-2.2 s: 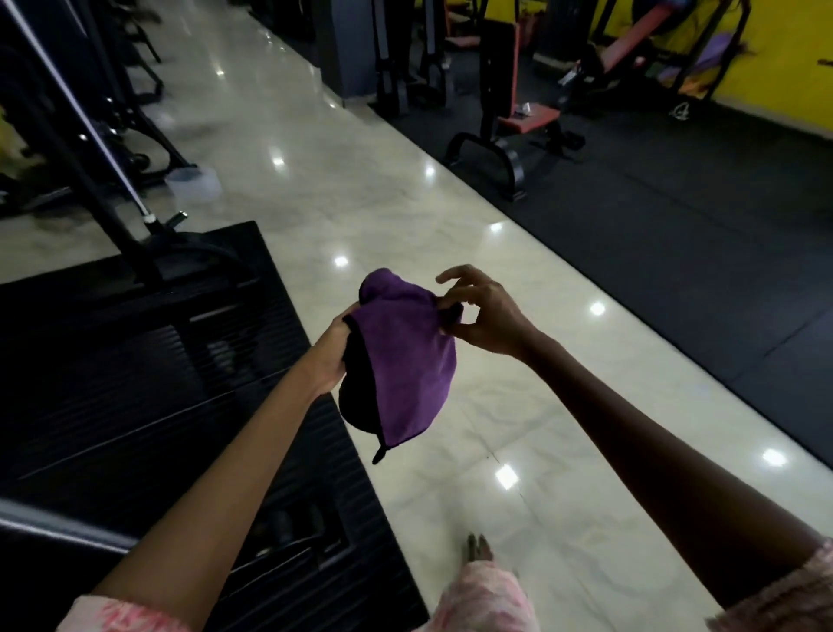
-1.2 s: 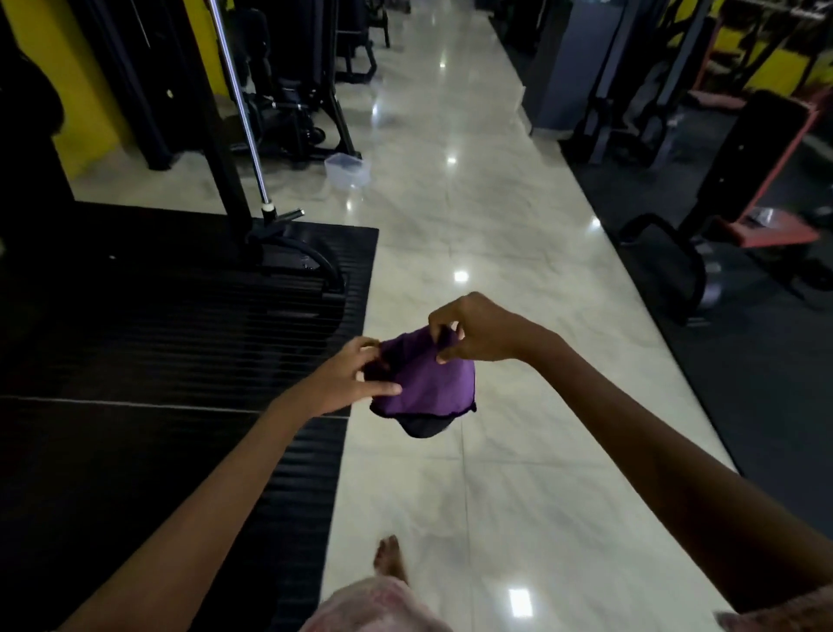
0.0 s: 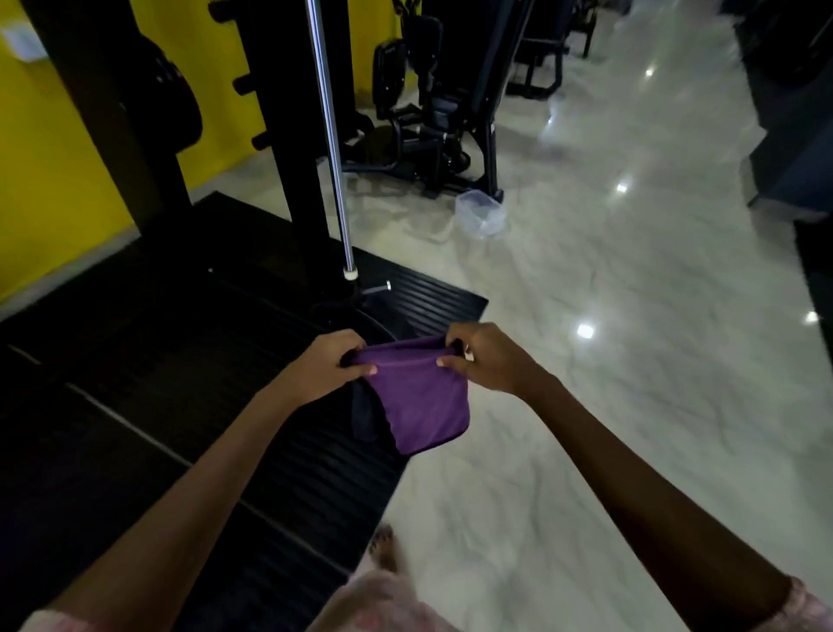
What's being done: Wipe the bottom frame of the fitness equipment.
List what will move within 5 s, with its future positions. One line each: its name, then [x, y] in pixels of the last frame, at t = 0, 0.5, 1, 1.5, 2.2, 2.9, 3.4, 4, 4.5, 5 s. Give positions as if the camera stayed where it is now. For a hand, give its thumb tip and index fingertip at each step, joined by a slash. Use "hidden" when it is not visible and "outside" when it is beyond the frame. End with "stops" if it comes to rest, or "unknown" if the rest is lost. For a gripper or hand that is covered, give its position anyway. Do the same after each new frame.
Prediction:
purple and black cleaning cloth: [411, 394] [439, 248] [477, 127] [456, 115] [417, 121] [425, 157] [409, 178] [342, 252] [340, 287] [344, 289]
left hand: [371, 368]/[361, 358] [414, 226]/[413, 215] [433, 90]/[450, 107] [444, 113]/[432, 112] [411, 135]/[396, 132] [431, 175]/[418, 179] [409, 208]/[406, 211] [371, 278]/[363, 291] [374, 296]/[366, 299] [368, 286]/[361, 289]
right hand: [439, 358]/[449, 349] [473, 232]/[485, 225] [505, 96]/[486, 121] [461, 83]/[455, 94] [411, 99]/[407, 113] [427, 139]/[424, 153] [393, 171]/[401, 182] [350, 253]/[337, 256] [337, 288]/[329, 292] [336, 284]/[329, 290]

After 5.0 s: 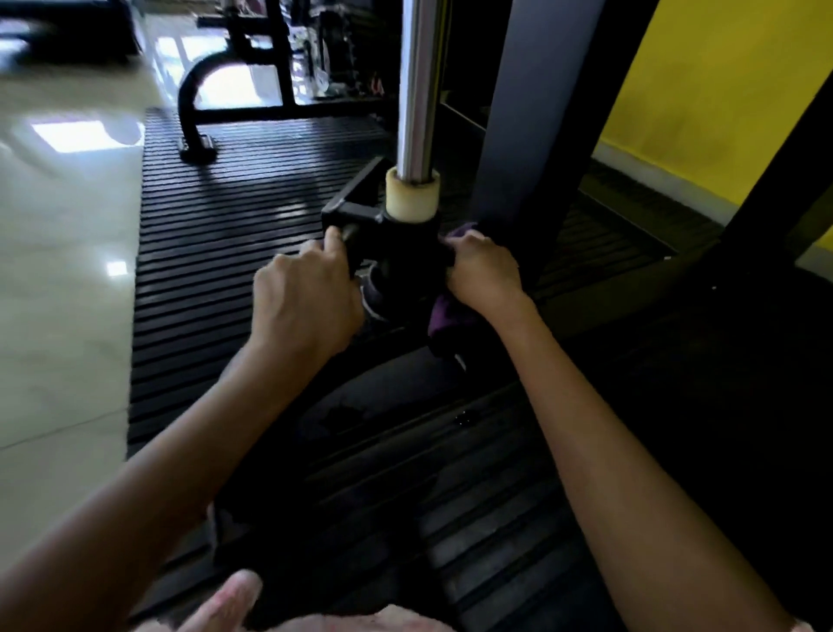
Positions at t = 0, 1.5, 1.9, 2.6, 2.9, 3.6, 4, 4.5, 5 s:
purple and black cleaning cloth: [453, 310] [361, 327] [293, 301] [266, 343] [271, 323] [206, 384] [204, 388] [206, 405] [187, 435]
left hand: [350, 263]/[326, 206] [315, 422]/[250, 320] [303, 427]/[249, 324] [268, 472]/[214, 384] [265, 473]/[211, 389] [267, 477]/[210, 404] [273, 490]/[201, 433] [276, 536]/[190, 499] [272, 543]/[187, 514]
right hand: [447, 253]/[437, 238] [349, 367]/[345, 321] [286, 325]/[286, 295] [264, 382]/[244, 344] [235, 349]/[232, 314] [207, 423]/[179, 415] [196, 431]/[184, 413] [189, 466]/[203, 436] [202, 477]/[199, 460]

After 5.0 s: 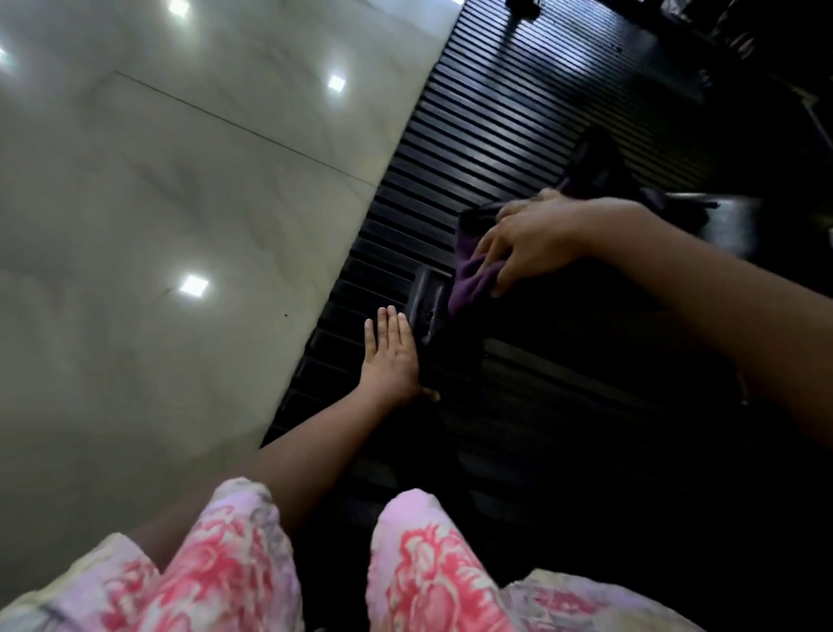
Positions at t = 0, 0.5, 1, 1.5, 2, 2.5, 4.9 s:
purple and black cleaning cloth: [492, 245] [474, 249] [472, 252] [519, 241] [686, 210] [627, 222] hidden
left hand: [439, 391]/[392, 310] [432, 391]/[392, 314] [429, 388]/[390, 314] [429, 390]/[398, 299] [434, 385]/[399, 292] [550, 322]/[515, 220] unknown
right hand: [484, 293]/[470, 276] [418, 315]/[424, 297] [416, 321]/[426, 303] [471, 318]/[442, 296] [654, 269]/[639, 218] [605, 222]/[608, 188] unknown

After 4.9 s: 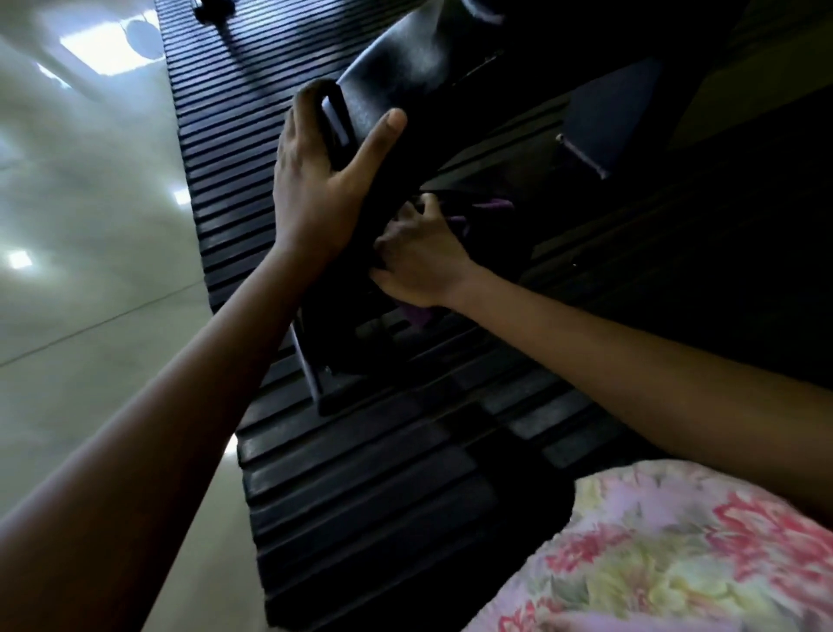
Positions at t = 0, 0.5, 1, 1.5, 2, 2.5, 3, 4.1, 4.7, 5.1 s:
purple and black cleaning cloth: hidden hidden [460, 232] [430, 285] [532, 178] [508, 186] [522, 170] [529, 167] [566, 131] [564, 134]

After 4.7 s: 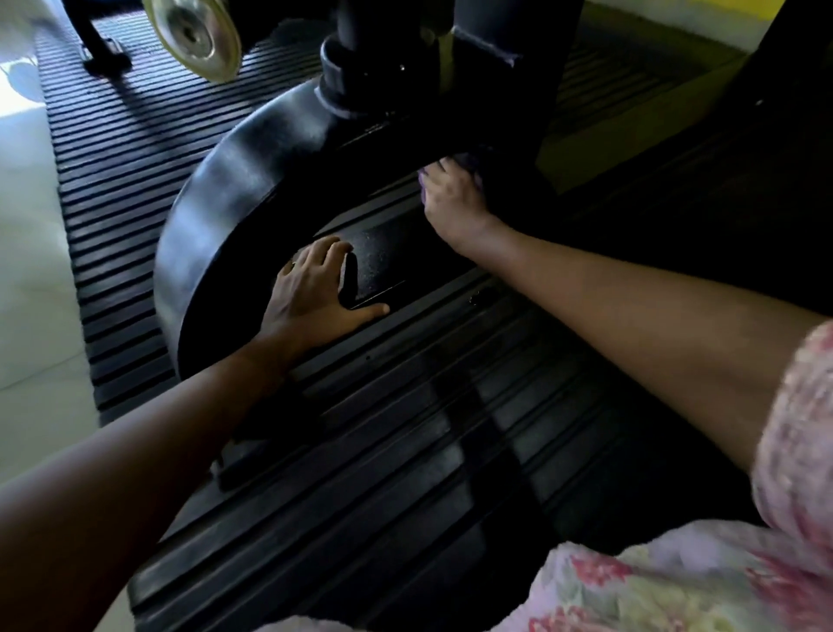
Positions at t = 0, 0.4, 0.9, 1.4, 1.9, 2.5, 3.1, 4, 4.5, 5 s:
purple and black cleaning cloth: [449, 189] [447, 192] [445, 196] [456, 252] [380, 296] [491, 252] [485, 274] [467, 245] [328, 168] [418, 130]
left hand: [390, 304]/[349, 243] [390, 301]/[333, 238] [387, 299]/[332, 242] [390, 301]/[335, 250] [343, 244]/[327, 251] [395, 291]/[339, 239] [397, 287]/[340, 244] [395, 281]/[346, 237] [373, 291]/[344, 273] [388, 281]/[342, 243]

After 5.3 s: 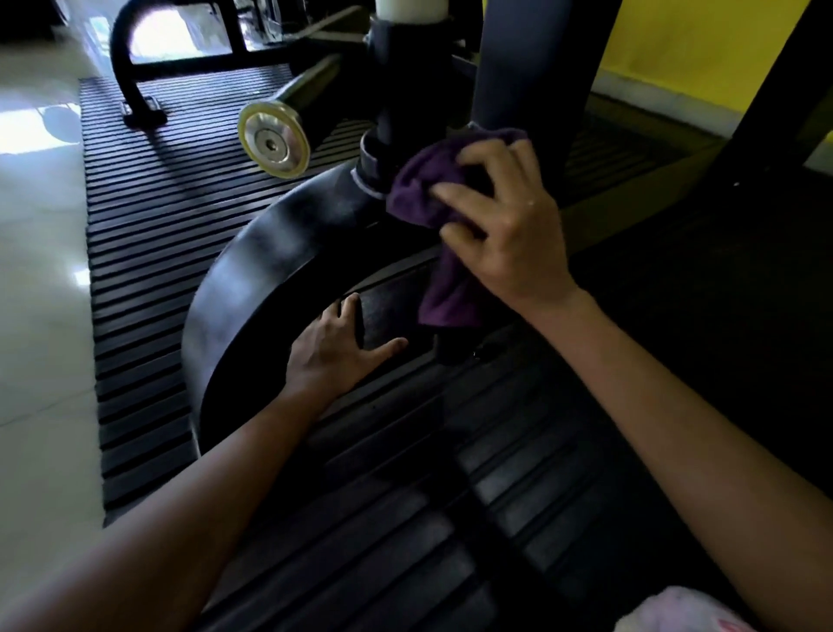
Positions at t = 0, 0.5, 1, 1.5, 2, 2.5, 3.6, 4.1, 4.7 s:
purple and black cleaning cloth: [449, 222] [482, 243] [416, 249] [636, 228] [560, 241] [557, 238] [545, 242] [560, 226] [627, 204]
left hand: [402, 337]/[358, 296] [406, 335]/[359, 293] [386, 343]/[356, 293] [446, 325]/[380, 266] [494, 322]/[445, 251] [504, 317]/[445, 253] [552, 331]/[491, 295] [579, 266]/[568, 240] [578, 190]/[558, 196]
right hand: [436, 209]/[434, 186] [493, 153]/[485, 152] [408, 229]/[407, 205] [695, 176]/[682, 169] [517, 255]/[505, 241] [515, 255]/[501, 240] [517, 263]/[507, 238] [540, 244]/[528, 222] [621, 209]/[609, 199]

